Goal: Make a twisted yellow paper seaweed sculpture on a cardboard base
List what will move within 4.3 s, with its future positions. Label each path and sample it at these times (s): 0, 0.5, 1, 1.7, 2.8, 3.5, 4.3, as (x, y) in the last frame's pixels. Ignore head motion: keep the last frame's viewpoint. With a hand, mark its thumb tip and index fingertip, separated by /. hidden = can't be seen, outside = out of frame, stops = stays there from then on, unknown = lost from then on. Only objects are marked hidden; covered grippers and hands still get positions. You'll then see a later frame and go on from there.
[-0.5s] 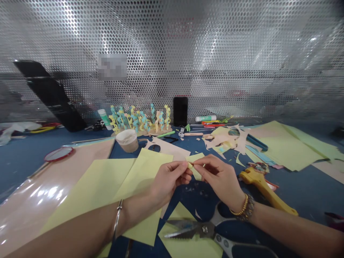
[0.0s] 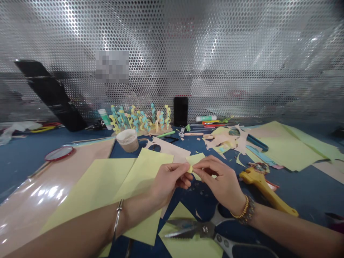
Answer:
left hand: (191, 163)/(192, 175) (191, 164)/(193, 177) (191, 165)/(191, 158) (190, 169)/(196, 162) (192, 165)/(192, 162) stops

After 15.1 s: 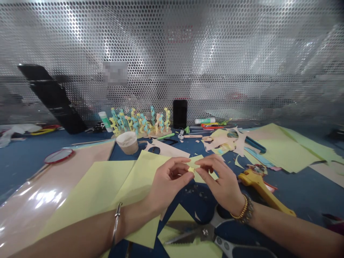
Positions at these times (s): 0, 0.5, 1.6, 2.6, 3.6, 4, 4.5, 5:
left hand: (193, 173)/(190, 162) (192, 172)/(192, 168) (193, 173)/(192, 169) (193, 173)/(192, 169) (194, 175)/(195, 169) (193, 173)/(189, 162) (194, 174)/(194, 169) (191, 170)/(191, 165)

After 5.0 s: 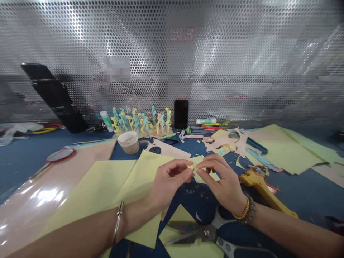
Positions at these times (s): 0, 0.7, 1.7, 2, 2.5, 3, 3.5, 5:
left hand: (192, 170)/(193, 165) (193, 171)/(196, 169) (193, 171)/(194, 168) (193, 171)/(195, 168) (192, 171)/(193, 166) (192, 170)/(191, 171) stops

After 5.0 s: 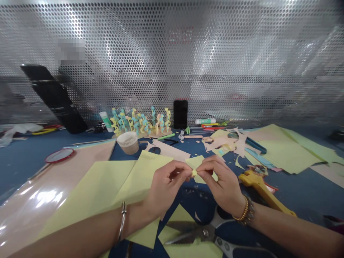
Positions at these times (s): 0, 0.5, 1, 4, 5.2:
small folded yellow paper piece: (194, 173) (192, 168) (198, 158) (204, 176) (202, 175)
large gray-handled scissors: (205, 233) (205, 233) (205, 233) (236, 214) (231, 211)
large yellow paper sheet: (144, 194) (144, 194) (144, 194) hidden (103, 201)
left hand: (188, 170)/(191, 172) (193, 173)/(189, 162) (171, 153)/(170, 145) unknown
right hand: (200, 170)/(199, 175) (197, 168)/(193, 163) (198, 159)/(195, 158) (262, 237)/(255, 225) (200, 178)/(199, 174)

